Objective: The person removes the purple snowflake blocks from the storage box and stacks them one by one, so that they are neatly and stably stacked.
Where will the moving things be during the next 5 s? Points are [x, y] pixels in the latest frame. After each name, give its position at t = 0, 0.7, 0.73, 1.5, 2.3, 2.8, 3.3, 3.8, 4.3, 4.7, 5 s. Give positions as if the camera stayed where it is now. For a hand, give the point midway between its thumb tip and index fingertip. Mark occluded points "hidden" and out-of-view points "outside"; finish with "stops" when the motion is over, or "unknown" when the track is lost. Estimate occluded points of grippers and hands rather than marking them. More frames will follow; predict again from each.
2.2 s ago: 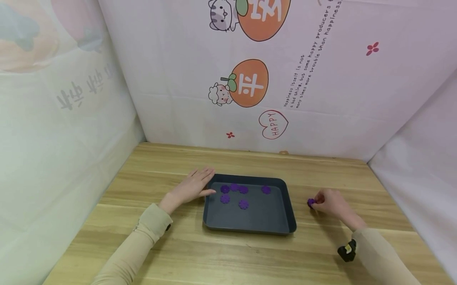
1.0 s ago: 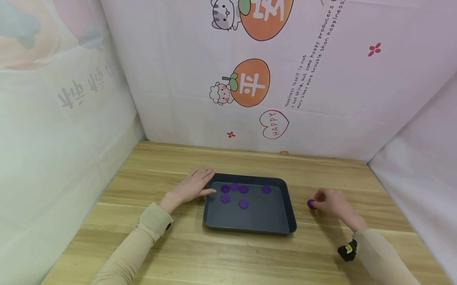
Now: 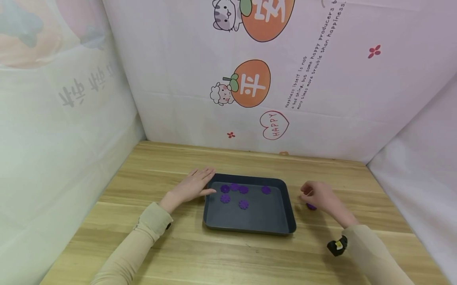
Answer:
right hand: [306, 195] [294, 191] [293, 191] [279, 189] [271, 190] stops

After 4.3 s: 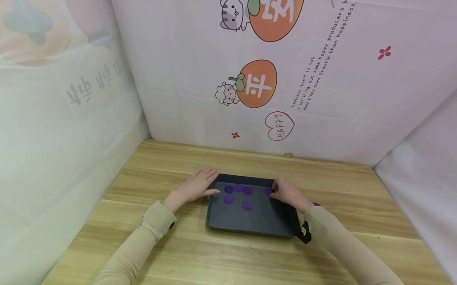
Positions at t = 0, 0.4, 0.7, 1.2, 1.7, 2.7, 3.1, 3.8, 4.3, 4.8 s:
purple snowflake block: [270, 192] [270, 192] [270, 192] [270, 192] [270, 192] [270, 192] [270, 192] [271, 191] [278, 189] [284, 187]
right hand: [276, 194] [276, 193] [276, 194] [275, 194] [275, 194] [275, 194] [275, 195] [278, 192] [284, 191] [290, 189]

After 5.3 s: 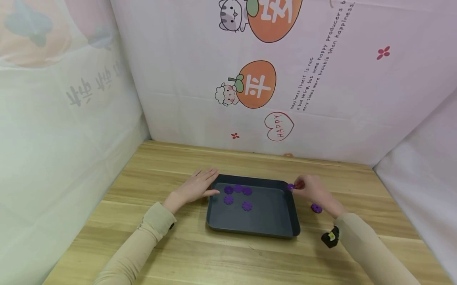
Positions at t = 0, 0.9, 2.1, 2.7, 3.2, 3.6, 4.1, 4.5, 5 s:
purple snowflake block: [291, 187] [306, 192] [314, 204] [316, 206] stops
right hand: [298, 189] [312, 195] [322, 206] [323, 208] [324, 208] [324, 207] [319, 202] [313, 198] [305, 194]

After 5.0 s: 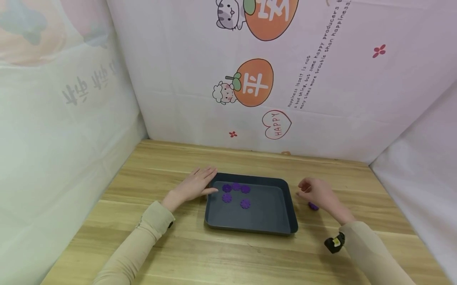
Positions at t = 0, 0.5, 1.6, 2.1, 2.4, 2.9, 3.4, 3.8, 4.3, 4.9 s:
right hand: [303, 191] [290, 189] [268, 194] [260, 197] [255, 200] [251, 203] [251, 204] [251, 204] [251, 204] [255, 202]

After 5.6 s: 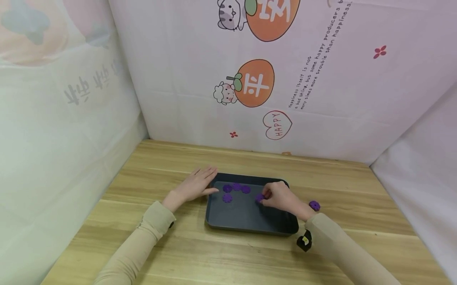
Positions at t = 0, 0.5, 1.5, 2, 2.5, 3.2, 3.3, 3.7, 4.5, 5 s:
purple snowflake block: [261, 198] [272, 194] [292, 192] [302, 195] [309, 198] [313, 202] [313, 202] stops
right hand: [267, 199] [278, 196] [298, 195] [309, 198] [316, 201] [320, 205] [321, 205] [321, 206] [322, 204] [312, 197]

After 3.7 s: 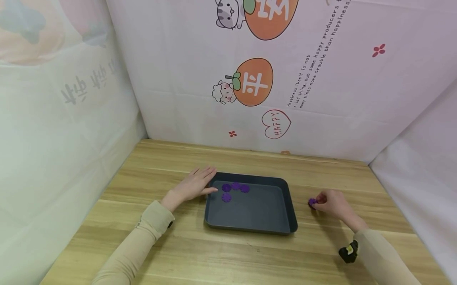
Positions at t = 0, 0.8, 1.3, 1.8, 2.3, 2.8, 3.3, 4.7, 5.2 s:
right hand: [320, 205] [321, 203] [311, 196] [298, 189] [286, 186] [275, 184] [267, 186] [252, 191] [251, 192]

